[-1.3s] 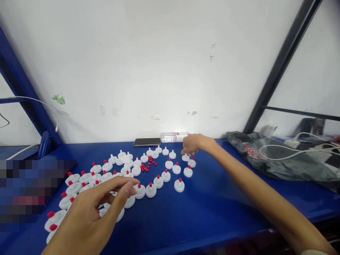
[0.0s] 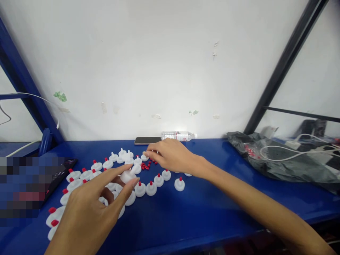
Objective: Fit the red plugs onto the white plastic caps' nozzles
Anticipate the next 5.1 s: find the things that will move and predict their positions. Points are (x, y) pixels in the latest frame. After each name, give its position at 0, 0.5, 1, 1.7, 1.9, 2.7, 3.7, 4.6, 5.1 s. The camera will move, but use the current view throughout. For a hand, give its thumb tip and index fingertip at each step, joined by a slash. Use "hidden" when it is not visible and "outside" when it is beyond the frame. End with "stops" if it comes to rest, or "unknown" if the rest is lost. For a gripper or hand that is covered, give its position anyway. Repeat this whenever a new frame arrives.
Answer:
white plastic nozzle cap: (128, 176) (127, 176) (126, 173) (128, 170) (127, 172) (126, 177) (173, 153) stops
white plastic nozzle cap: (166, 150) (166, 150) (166, 150) (166, 150) (166, 150) (166, 150) (166, 150) (133, 174) (132, 172)
left hand: (136, 178)/(131, 167) (135, 180)/(130, 168) (133, 174)/(127, 165) (132, 173)/(126, 157) (133, 175)/(130, 162) (136, 177)/(134, 170) (132, 176)/(134, 173) (138, 178)/(135, 167) (137, 178)/(134, 167)
right hand: (145, 154)/(150, 160) (158, 161)/(158, 164) (137, 165)/(138, 166) (134, 164)/(150, 174) (136, 164)/(150, 172) (148, 173)/(136, 176) (170, 145)/(178, 146) (136, 167)/(136, 167) (157, 160)/(155, 162)

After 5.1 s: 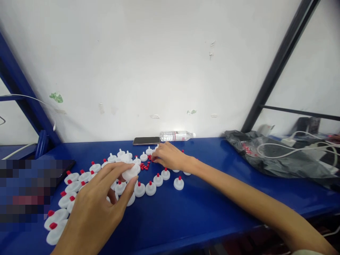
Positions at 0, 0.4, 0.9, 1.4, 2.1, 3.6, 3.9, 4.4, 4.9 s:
white plastic nozzle cap: (131, 172) (130, 175) (127, 177) (126, 172) (127, 172) (167, 146) (174, 154) stops
left hand: (136, 178)/(133, 167) (137, 179)/(134, 169) (134, 178)/(133, 169) (130, 175)/(123, 157) (135, 176)/(128, 164) (115, 174)/(115, 175) (118, 174)/(120, 177) (119, 174)/(120, 176) (122, 175)/(124, 178)
right hand: (156, 160)/(154, 162) (157, 157)/(156, 160) (137, 167)/(135, 165) (135, 171)/(135, 168) (138, 167)/(152, 176) (165, 140)/(173, 148) (168, 141)/(176, 148) (168, 144)/(169, 144) (162, 141)/(161, 142)

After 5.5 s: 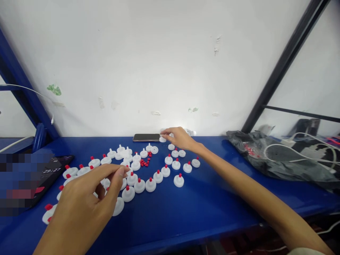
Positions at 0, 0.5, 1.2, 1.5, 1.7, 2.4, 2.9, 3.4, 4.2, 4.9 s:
white plastic nozzle cap: (163, 139) (135, 170) (99, 148) (100, 130) (97, 80) (109, 100) (148, 127) (152, 143) (154, 146) (165, 145)
left hand: (128, 172)/(127, 178) (142, 176)/(137, 162) (105, 151)/(109, 151) (107, 128)/(111, 132) (91, 73)/(103, 81) (110, 96)/(118, 101) (157, 132)/(152, 126) (155, 146)/(151, 144) (153, 148)/(149, 147) (165, 150)/(168, 138)
right hand: (163, 135)/(161, 138) (134, 168)/(134, 168) (153, 156)/(146, 159) (151, 157)/(145, 160) (150, 160)/(146, 162) (153, 149)/(151, 151) (173, 138)/(170, 132) (165, 146)/(160, 139) (166, 145)/(161, 143) (172, 137)/(172, 152)

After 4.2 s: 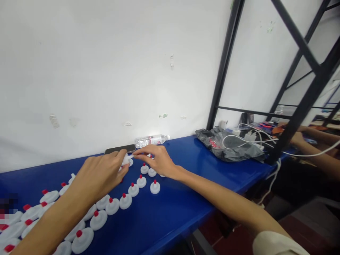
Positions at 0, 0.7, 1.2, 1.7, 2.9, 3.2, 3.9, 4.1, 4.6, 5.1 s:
white plastic nozzle cap: (126, 160) (136, 157) (132, 158) (133, 154) hidden hidden hidden hidden hidden hidden
white plastic nozzle cap: (107, 187) (107, 187) (107, 187) (107, 187) (107, 187) (117, 177) (140, 157) (144, 154) (142, 157) (142, 158)
left hand: (124, 163)/(120, 162) (135, 162)/(137, 149) (136, 162)/(137, 153) (137, 158)/(133, 150) (111, 178)/(106, 183) unknown
right hand: (136, 157)/(132, 156) (140, 148)/(143, 162) (139, 150)/(145, 165) (141, 144)/(145, 157) (157, 143)/(163, 151) (149, 144)/(154, 152) (136, 163)/(138, 156) (140, 158)/(142, 152) (138, 160)/(141, 155) (137, 163)/(138, 157)

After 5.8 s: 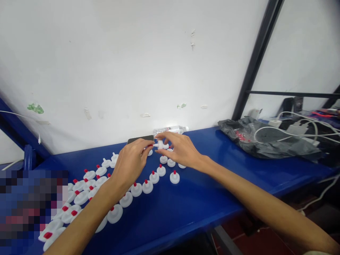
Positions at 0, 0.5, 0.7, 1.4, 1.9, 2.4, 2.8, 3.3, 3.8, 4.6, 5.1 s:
white plastic nozzle cap: (161, 145) (159, 141) (158, 143) (173, 135) (185, 142) (179, 140) (178, 143) hidden hidden hidden hidden
white plastic nozzle cap: (133, 164) (133, 164) (133, 164) (133, 164) (133, 164) (142, 158) (149, 153) (157, 148) (163, 142) (161, 148) (159, 150)
small red plug: (154, 142) (153, 143) (151, 145) (167, 135) (184, 137) (179, 136) (177, 139) hidden hidden hidden hidden
small red plug: hidden hidden hidden hidden hidden hidden hidden hidden (145, 157) (146, 156) (149, 147)
left hand: (152, 146)/(155, 143) (149, 146)/(153, 146) (146, 147)/(152, 148) (127, 155)/(136, 153) (133, 165)/(130, 161) (135, 157)/(132, 154) (135, 151)/(139, 153) (150, 148)/(152, 147) (145, 164)/(142, 161) (145, 156)/(143, 155) (152, 148)/(149, 148)
right hand: (157, 151)/(154, 139) (156, 149)/(152, 136) (155, 151)/(151, 138) (170, 137)/(167, 135) (185, 141)/(184, 141) (177, 139)/(179, 139) (175, 141)/(174, 142) (157, 151)/(153, 142) (163, 147)/(163, 140) (160, 152)/(160, 145) (158, 155)/(161, 148)

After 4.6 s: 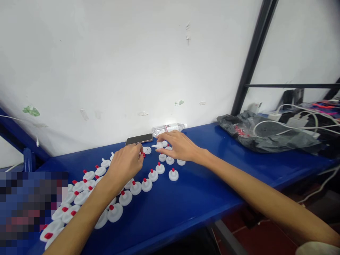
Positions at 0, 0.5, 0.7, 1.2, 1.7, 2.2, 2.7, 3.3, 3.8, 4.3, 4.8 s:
white plastic nozzle cap: (159, 146) (157, 148) (158, 147) (157, 145) (157, 144) (157, 147) (157, 146) (170, 138) (176, 147) (175, 148) hidden
white plastic nozzle cap: (137, 156) (137, 156) (137, 156) (137, 156) (137, 156) (137, 156) (137, 156) (137, 156) (137, 156) (137, 160) (155, 149)
small red plug: (144, 155) (146, 146) (149, 145) (150, 146) (151, 145) (151, 148) (150, 147) (164, 138) (175, 143) (174, 143) hidden
left hand: (143, 155)/(141, 154) (149, 147)/(146, 147) (151, 146)/(148, 146) (152, 144)/(148, 148) (149, 146)/(148, 155) (141, 150)/(148, 156) (142, 149)/(145, 157) (144, 146)/(144, 150) (136, 153)/(137, 148) (139, 158)/(134, 157) (150, 144)/(151, 147)
right hand: (158, 150)/(158, 144) (155, 154)/(158, 147) (155, 153)/(158, 146) (155, 152)/(157, 145) (154, 152)/(156, 143) (154, 154)/(157, 146) (153, 152)/(154, 147) (165, 140)/(163, 140) (174, 149)/(174, 147) (174, 149)/(175, 149) (153, 152)/(153, 140)

